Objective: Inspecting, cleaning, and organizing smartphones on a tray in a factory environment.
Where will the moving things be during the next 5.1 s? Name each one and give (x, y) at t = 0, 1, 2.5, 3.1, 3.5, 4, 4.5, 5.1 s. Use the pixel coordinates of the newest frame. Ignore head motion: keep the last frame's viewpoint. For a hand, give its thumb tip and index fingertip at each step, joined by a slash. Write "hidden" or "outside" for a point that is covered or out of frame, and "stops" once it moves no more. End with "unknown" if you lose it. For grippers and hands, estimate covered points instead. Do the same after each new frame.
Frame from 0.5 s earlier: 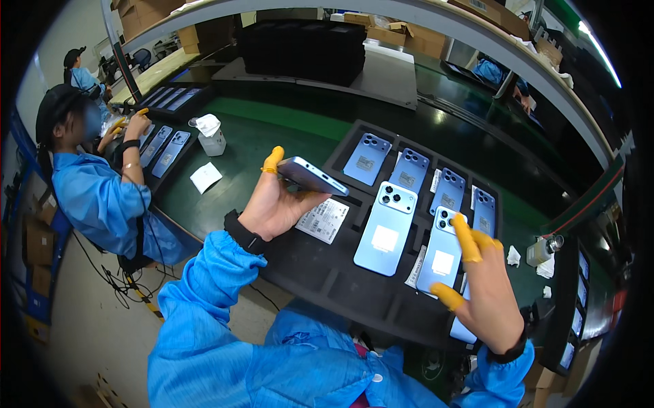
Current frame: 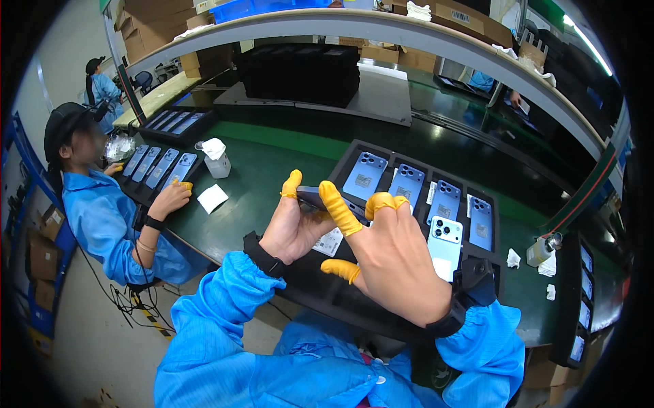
light blue smartphone: (325, 202) (326, 200) (232, 208) (221, 208) (218, 204) (222, 211) (308, 212) (354, 243)
white cleaning cloth: (547, 265) (547, 265) (547, 265) (547, 265) (552, 265) (548, 255) (545, 223) (375, 244)
left hand: (292, 170)/(326, 187) (290, 173)/(321, 186) (233, 191)/(260, 189) (219, 192)/(239, 184) (219, 189)/(242, 185) (218, 196)/(242, 192) (270, 189)/(307, 195) (339, 218)/(378, 227)
right hand: (339, 263)/(337, 201) (351, 285)/(348, 228) (518, 261)/(519, 253) (543, 287)/(544, 287) (569, 276)/(561, 266) (555, 251)/(556, 241) (550, 231)/(546, 219) (403, 289)/(384, 264)

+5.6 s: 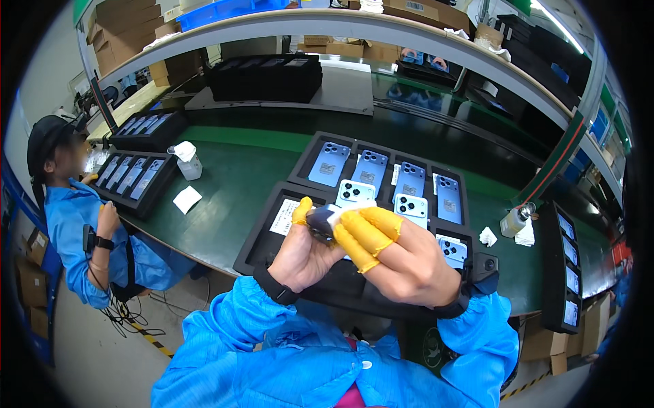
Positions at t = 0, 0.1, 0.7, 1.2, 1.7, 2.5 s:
light blue smartphone: (323, 222) (325, 225) (323, 221) (334, 220) (281, 240) (297, 222)
light blue smartphone: (352, 208) (352, 208) (352, 208) (352, 208) (352, 208) (375, 223)
light blue smartphone: (410, 221) (410, 221) (410, 221) (410, 221) (410, 221) (422, 234)
white cleaning cloth: (338, 214) (350, 217) (342, 215) (546, 232) (522, 233) (521, 223)
left hand: (306, 199)/(344, 205) (307, 200)/(345, 206) (303, 197)/(342, 207) (293, 187)/(326, 195) (303, 226)/(283, 186) (379, 246)/(396, 177)
right hand: (371, 261)/(351, 236) (373, 261)/(358, 236) (371, 260)/(350, 234) (547, 241)/(550, 229) (513, 234)/(524, 215) (415, 262)/(449, 186)

